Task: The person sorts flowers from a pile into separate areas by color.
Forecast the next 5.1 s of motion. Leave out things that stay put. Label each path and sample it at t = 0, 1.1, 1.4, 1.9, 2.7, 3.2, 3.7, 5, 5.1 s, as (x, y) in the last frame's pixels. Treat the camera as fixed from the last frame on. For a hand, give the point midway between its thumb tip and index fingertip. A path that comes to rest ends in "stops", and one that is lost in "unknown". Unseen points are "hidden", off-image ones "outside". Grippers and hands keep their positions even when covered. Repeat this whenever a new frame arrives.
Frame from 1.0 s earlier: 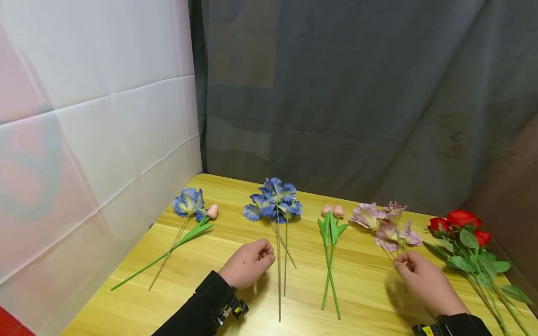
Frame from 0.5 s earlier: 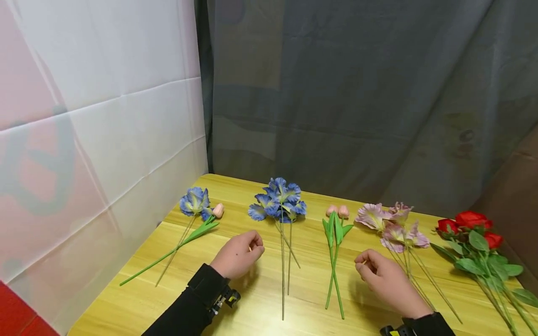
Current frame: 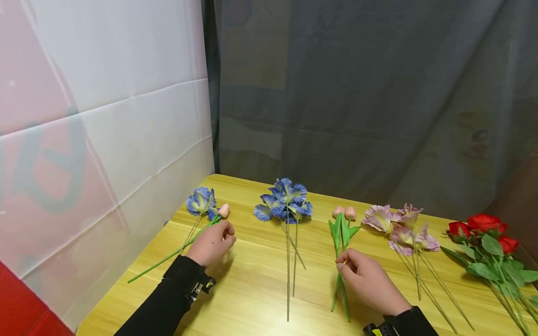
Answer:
blue iris flower: (200, 211) (199, 214) (202, 204) (241, 195) (275, 192) (292, 199) (299, 202) (304, 218) (301, 217)
left hand: (240, 237) (190, 238) (198, 231) (242, 229) (288, 228) (287, 237) (284, 242) (282, 249) (282, 249)
right hand: (343, 264) (335, 269) (330, 268) (302, 263) (285, 252) (300, 246) (302, 245) (295, 243) (294, 243)

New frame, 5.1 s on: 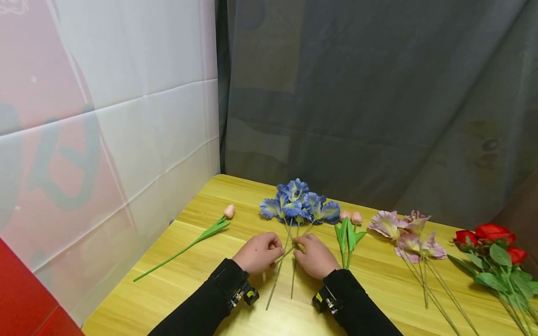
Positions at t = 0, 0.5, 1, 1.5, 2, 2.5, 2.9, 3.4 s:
pink tulip with green stem: (197, 241) (197, 241) (197, 241) (200, 239) (198, 240) (221, 226) (263, 235) hidden
left hand: (289, 252) (282, 247) (248, 236) (207, 239) (197, 244) (224, 230) (270, 236) unknown
right hand: (300, 246) (300, 244) (304, 249) (298, 258) (297, 262) (293, 266) (287, 262) unknown

